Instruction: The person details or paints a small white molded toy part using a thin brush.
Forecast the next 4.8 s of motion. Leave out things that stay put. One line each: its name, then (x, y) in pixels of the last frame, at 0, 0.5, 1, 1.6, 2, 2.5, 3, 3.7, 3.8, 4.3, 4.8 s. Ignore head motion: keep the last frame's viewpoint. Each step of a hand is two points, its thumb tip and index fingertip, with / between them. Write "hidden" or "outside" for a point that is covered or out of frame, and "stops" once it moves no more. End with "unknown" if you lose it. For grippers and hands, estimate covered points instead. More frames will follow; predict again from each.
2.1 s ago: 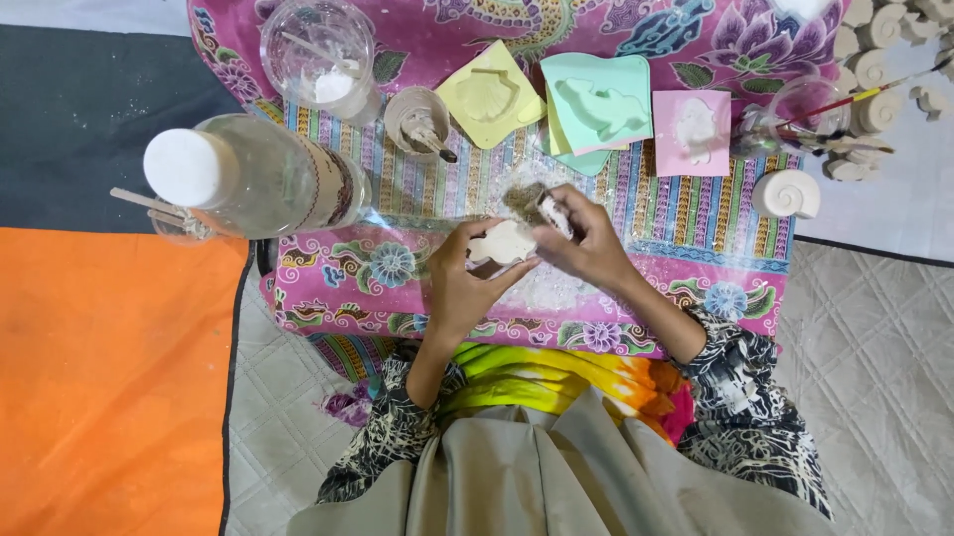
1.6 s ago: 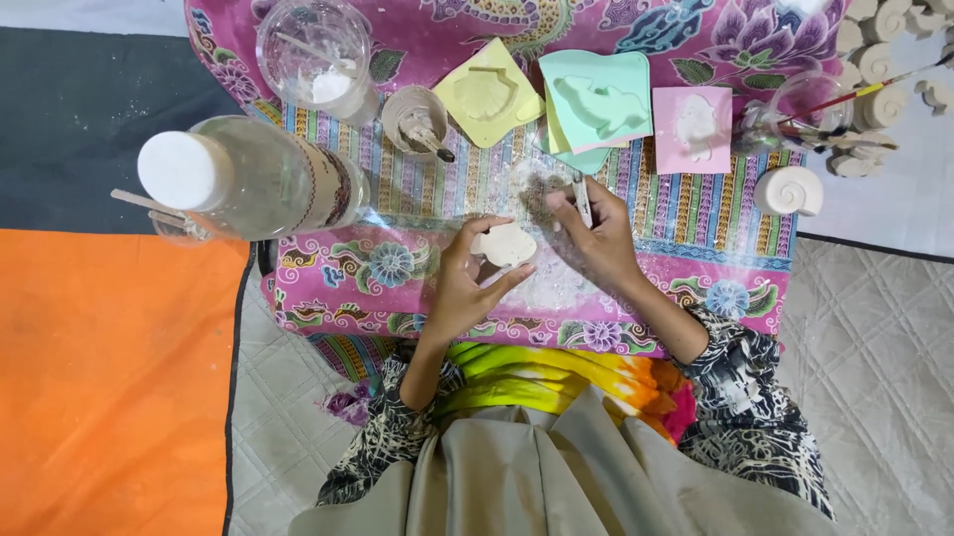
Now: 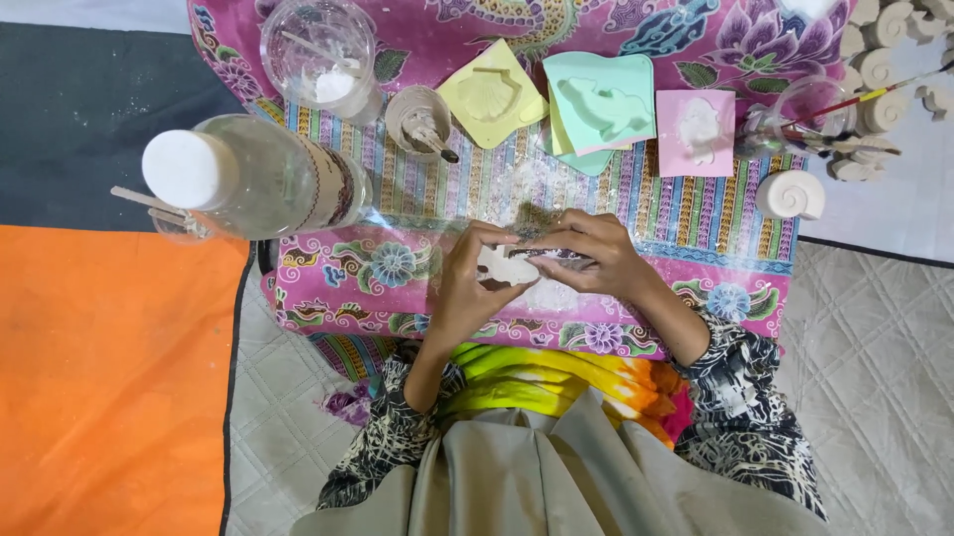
small white molded plaster figure: (505, 266) (503, 260) (496, 251) (498, 252) (503, 251) (491, 245) stops
dark brown flat scraping tool: (552, 255) (551, 272) (551, 269) (547, 240) (557, 239) (535, 259) (557, 232) (543, 227) (542, 226) (557, 227) (575, 225)
left hand: (528, 281)/(513, 239) (527, 275)/(513, 237) (525, 267)/(495, 227) (530, 268)/(492, 228) (528, 274)/(491, 230) stops
right hand: (536, 259)/(531, 248) (534, 277)/(527, 265) (537, 270)/(531, 259) (542, 248)/(537, 233) (543, 240)/(542, 225) (528, 259)/(524, 249) (547, 228)/(543, 212) (520, 250)/(538, 212) (522, 248)/(537, 213) (515, 257)/(540, 214) (540, 223)/(547, 212)

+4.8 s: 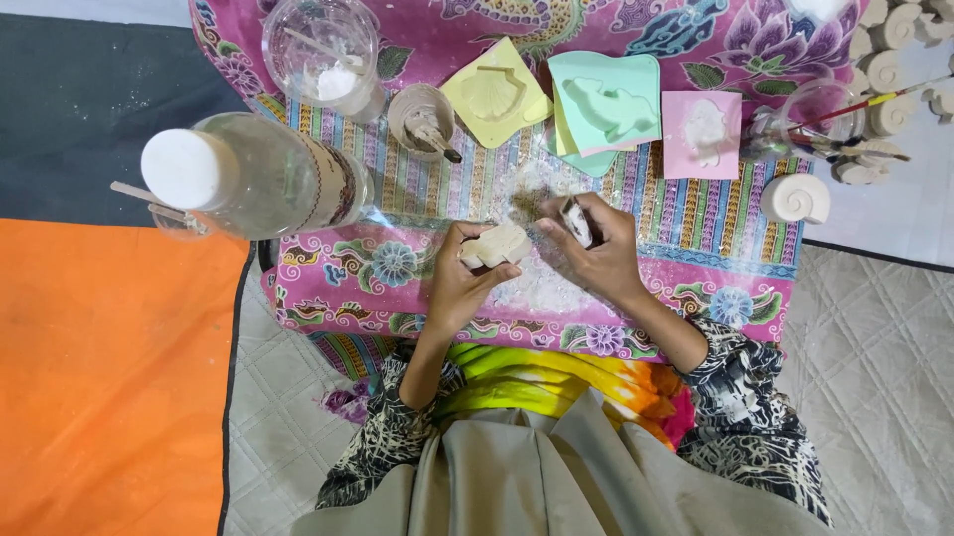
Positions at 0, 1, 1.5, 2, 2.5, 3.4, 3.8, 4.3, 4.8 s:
dark brown flat scraping tool: (577, 223) (562, 253) (568, 256) (568, 234) (575, 215) (601, 212) (595, 219) stops
left hand: (519, 266)/(488, 233) (513, 249)/(490, 221) (506, 249)/(479, 209) (520, 258)/(498, 216) (523, 263)/(495, 209) (523, 242)/(474, 206) (532, 252)/(498, 208) (532, 257)/(500, 216) (533, 258)/(501, 218)
right hand: (541, 221)/(549, 210) (524, 261)/(515, 216) (528, 261)/(549, 247) (529, 238)/(535, 211) (549, 213)/(552, 185) (635, 209)/(621, 190) (643, 217)/(645, 188) (749, 194)/(753, 188) (851, 154)/(902, 168)

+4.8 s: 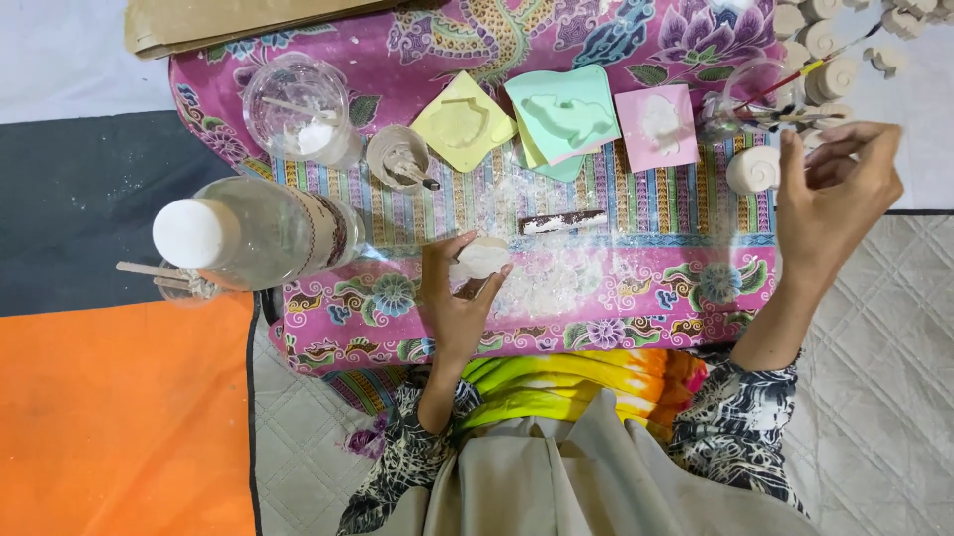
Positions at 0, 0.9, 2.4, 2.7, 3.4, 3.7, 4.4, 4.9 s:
small white molded plaster figure: (481, 258) (482, 257) (469, 249) (463, 248) (474, 248) (474, 249) (490, 257) (494, 261)
thin blue paintbrush: (790, 118) (867, 117) (584, 188) (605, 208) (574, 244) (570, 236) (610, 202) (611, 209)
left hand: (507, 267)/(470, 233) (506, 268)/(472, 233) (496, 259)/(465, 216) (492, 254)/(456, 213) (486, 260)/(476, 232) (484, 258)/(474, 230) (490, 264)/(492, 235) (499, 271)/(499, 241)
right hand: (786, 129)/(830, 135) (909, 130)/(923, 115) (578, 172)/(586, 151) (542, 208)/(521, 206) (523, 245)/(513, 239) (528, 245)/(519, 236) (551, 228)/(543, 220) (545, 219)/(535, 213)

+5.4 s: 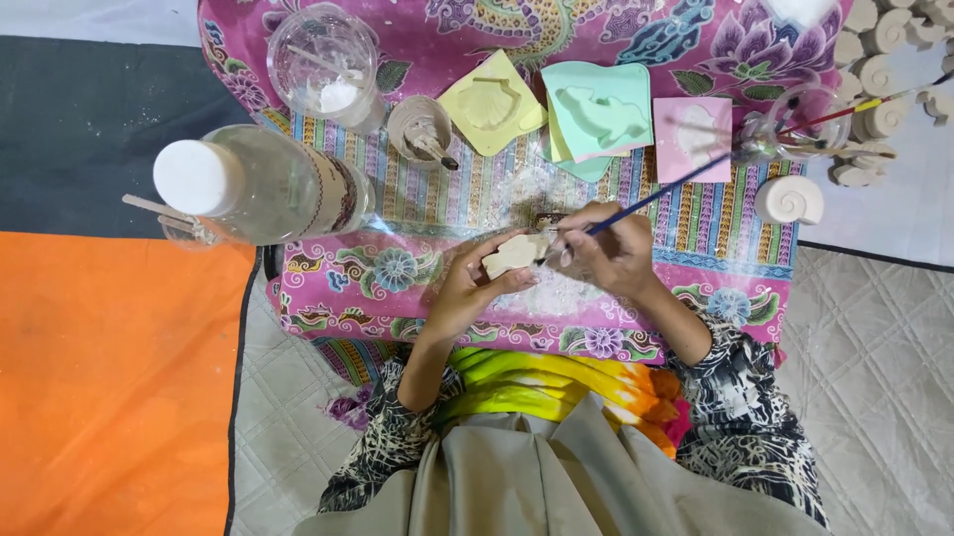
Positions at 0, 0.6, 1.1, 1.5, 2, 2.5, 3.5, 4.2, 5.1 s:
small white molded plaster figure: (513, 255) (510, 248) (518, 255) (516, 252) (519, 256) (540, 235) (501, 251) (497, 247) (516, 238)
thin blue paintbrush: (635, 207) (656, 204) (648, 202) (656, 195) (601, 261) (610, 259) (614, 254) (607, 255) (667, 239)
left hand: (525, 272)/(519, 229) (513, 256)/(519, 228) (514, 259)/(527, 236) (511, 257)/(523, 231) (504, 257)/(526, 237) (500, 247)/(484, 242) (508, 247)/(482, 222) (510, 249)/(481, 223) (515, 251)/(507, 213)
right hand: (572, 231)/(562, 220) (586, 220)/(579, 210) (580, 211)/(571, 206) (585, 209)/(575, 206) (538, 271)/(531, 213) (548, 253)/(554, 221) (556, 224)/(560, 194) (554, 234)/(542, 230) (602, 233)/(579, 229)

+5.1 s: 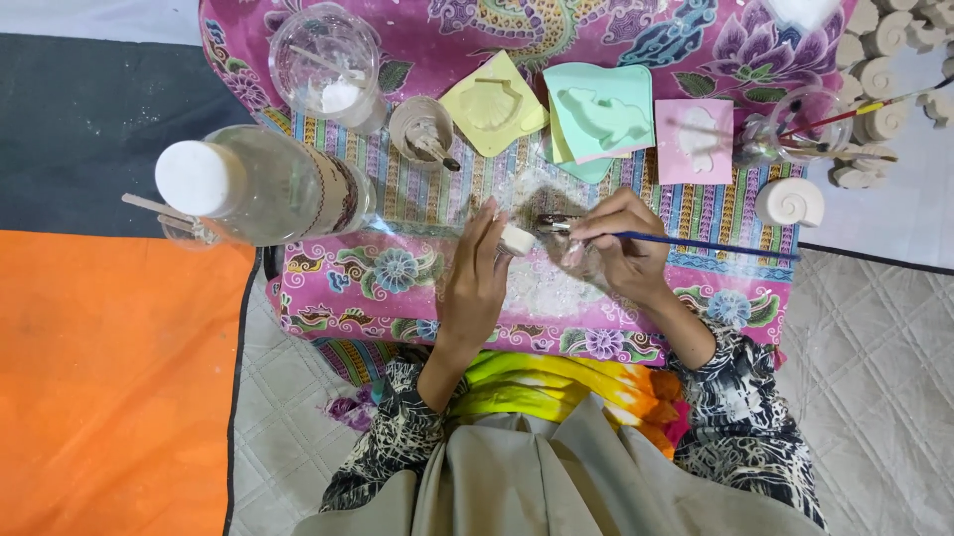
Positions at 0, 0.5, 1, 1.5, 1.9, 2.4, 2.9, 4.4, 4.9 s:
small white molded plaster figure: (516, 238) (523, 244) (531, 249) (542, 253) (542, 253) (540, 254) (535, 249) (520, 243) (519, 242)
thin blue paintbrush: (668, 240) (642, 224) (659, 209) (653, 207) (658, 223) (657, 212) (656, 193) (650, 228) (647, 263)
left hand: (515, 252)/(507, 214) (516, 252)/(510, 216) (511, 249)/(520, 221) (510, 250)/(540, 222) (510, 245)/(536, 217) (509, 248)/(535, 218) (508, 251)/(527, 218) (534, 266)/(505, 215) (535, 268)/(506, 215)
right hand: (603, 233)/(579, 230) (570, 234)/(561, 227) (587, 215)/(576, 209) (581, 224)/(578, 218) (589, 214)/(582, 212) (588, 225)/(587, 221) (590, 212)/(587, 206) (580, 229)/(576, 228) (575, 249)/(576, 246)

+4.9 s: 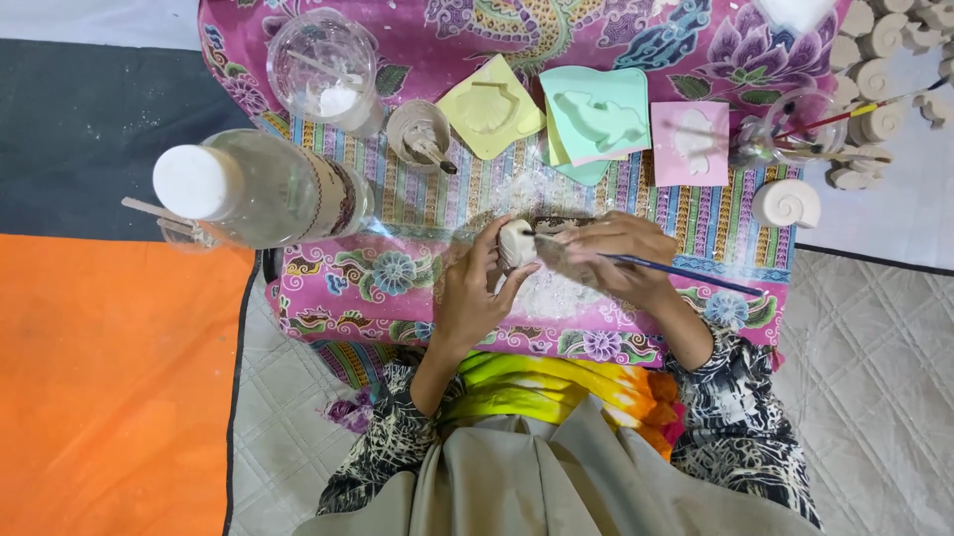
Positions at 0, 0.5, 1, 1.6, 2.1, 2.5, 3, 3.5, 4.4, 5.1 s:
thin blue paintbrush: (644, 264) (629, 227) (638, 229) (660, 210) (653, 211) (657, 211) (640, 213) (624, 234) (624, 247) (609, 241)
right hand: (573, 249)/(574, 246) (565, 225)/(565, 218) (569, 240)/(573, 232) (583, 220)/(587, 215) (580, 227)/(584, 222) (588, 227)/(591, 225) (590, 227)/(590, 226) (566, 251)/(564, 247) (565, 252)/(561, 250) (558, 254)/(552, 249)

